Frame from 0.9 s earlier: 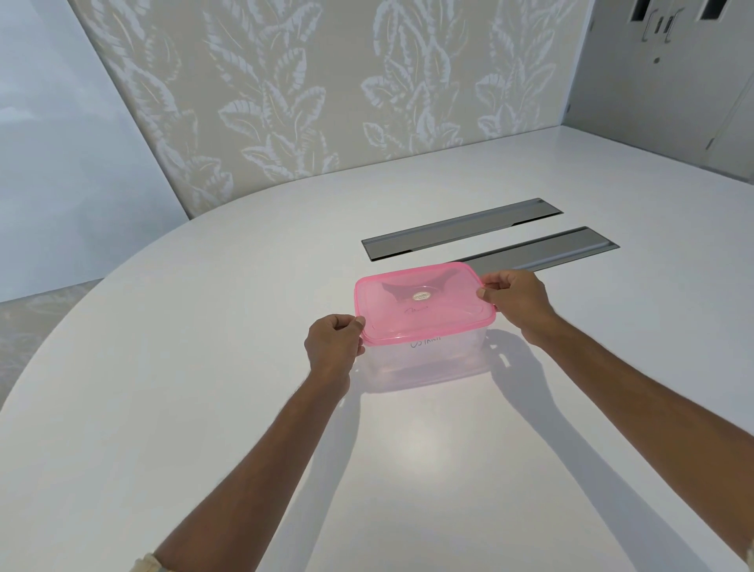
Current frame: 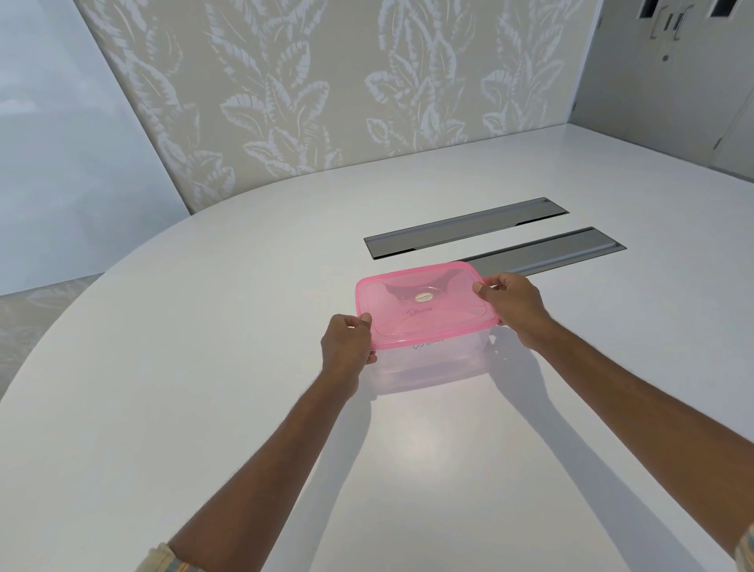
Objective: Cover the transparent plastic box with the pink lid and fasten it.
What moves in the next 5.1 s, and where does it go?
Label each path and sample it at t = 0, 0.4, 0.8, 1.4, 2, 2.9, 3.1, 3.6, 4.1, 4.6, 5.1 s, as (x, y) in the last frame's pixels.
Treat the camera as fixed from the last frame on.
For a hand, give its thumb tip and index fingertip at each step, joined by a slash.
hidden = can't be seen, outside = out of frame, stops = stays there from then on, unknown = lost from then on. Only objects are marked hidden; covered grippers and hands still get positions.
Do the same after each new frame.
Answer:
left hand: (360, 315)/(360, 329) (363, 304)/(355, 312) (370, 266)/(365, 283) (366, 262)/(361, 281) (367, 265)/(361, 282) (365, 266)/(359, 283) (362, 266)/(357, 283) (362, 266)/(358, 283) (355, 272)/(359, 288) (356, 267)/(358, 289) (359, 289)/(338, 310)
right hand: (477, 285)/(482, 287) (477, 284)/(481, 292) (477, 285)/(481, 292) (454, 251)/(465, 270) (448, 244)/(458, 258) (458, 249)/(465, 267) (461, 252)/(463, 267) (433, 249)/(449, 266) (433, 258)/(448, 272) (436, 252)/(454, 268) (463, 265)/(485, 295)

